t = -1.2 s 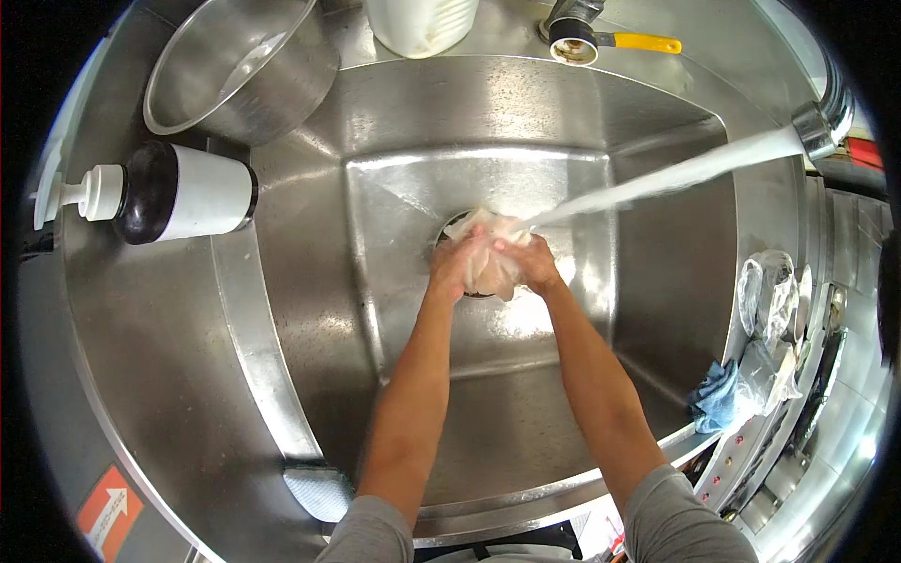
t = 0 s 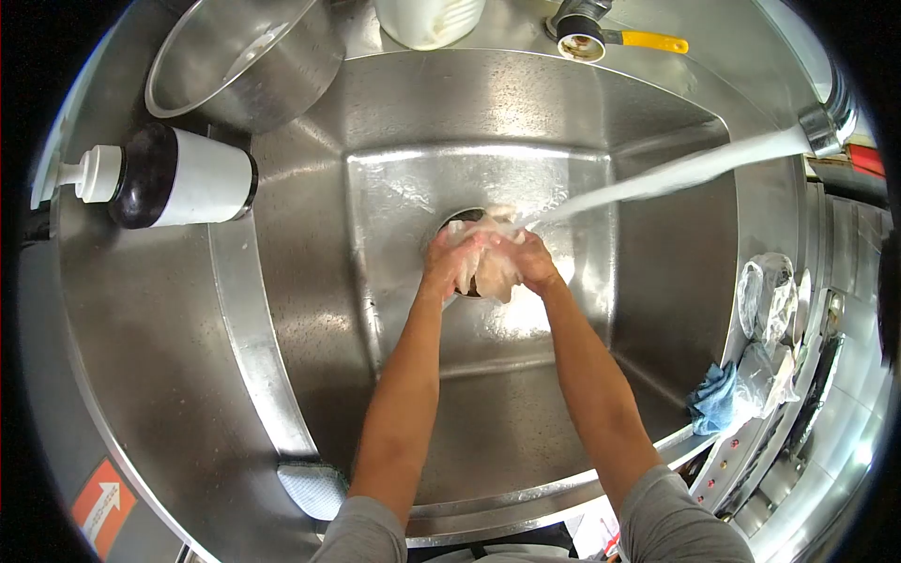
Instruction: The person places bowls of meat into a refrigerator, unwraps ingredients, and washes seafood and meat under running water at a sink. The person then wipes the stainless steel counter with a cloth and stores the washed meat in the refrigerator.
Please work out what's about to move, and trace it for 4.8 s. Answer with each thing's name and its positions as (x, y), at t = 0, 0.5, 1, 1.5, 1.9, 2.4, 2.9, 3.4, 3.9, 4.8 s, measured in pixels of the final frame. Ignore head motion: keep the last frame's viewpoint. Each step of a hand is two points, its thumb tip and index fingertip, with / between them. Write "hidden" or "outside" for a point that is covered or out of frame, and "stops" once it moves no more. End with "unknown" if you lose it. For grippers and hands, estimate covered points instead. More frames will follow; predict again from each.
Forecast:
small round steel bowl: (472, 252) (472, 252) (472, 252) (472, 252) (476, 249) (495, 277) (641, 346) (653, 361) (661, 359) (671, 354)
bunch of pale raw fish slices: (487, 256) (478, 247) (479, 247) (479, 247) (476, 246) (491, 275) (630, 330) (644, 343) (652, 339) hidden
single pale raw fish slice: hidden (492, 191) (492, 191) (522, 189) hidden hidden hidden hidden hidden hidden
left hand: (480, 235)/(478, 226) (471, 237)/(460, 225) (498, 252)/(476, 218) (487, 260)/(478, 230) (453, 273)/(445, 268) (498, 337)/(490, 321) (627, 410)/(633, 408) (640, 415)/(651, 406) (650, 418)/(662, 401) (662, 405)/(669, 388)
right hand: (495, 240)/(495, 231) (482, 243)/(493, 220) (508, 220)/(508, 194) (516, 195)/(516, 183) (457, 263)/(456, 234) (485, 324)/(464, 287) (619, 409)/(607, 357) (643, 425)/(626, 379) (650, 421)/(635, 375) (668, 407)/(659, 374)

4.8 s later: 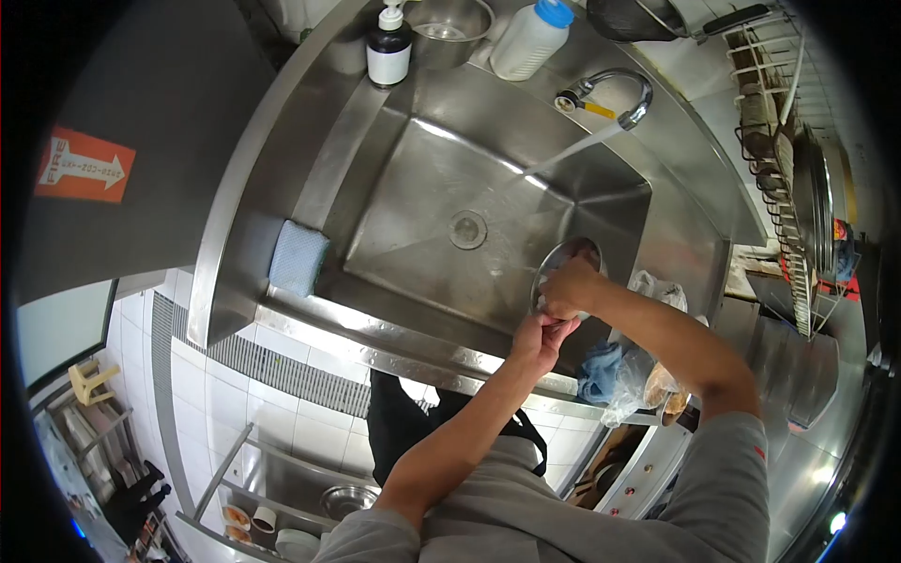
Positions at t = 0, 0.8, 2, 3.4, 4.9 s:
small round steel bowl: (567, 280) (475, 256) (105, 474) (73, 394) hidden
bunch of pale raw fish slices: hidden (471, 254) (106, 474) (73, 394) hidden
left hand: (555, 317)/(563, 312) (445, 298)/(443, 279) (133, 485)/(127, 476) (88, 419)/(86, 406) (66, 384)/(69, 379)
right hand: (559, 315)/(557, 298) (574, 176)/(579, 155) (108, 445)/(111, 424) (52, 242)/(53, 242) (100, 347)/(101, 342)

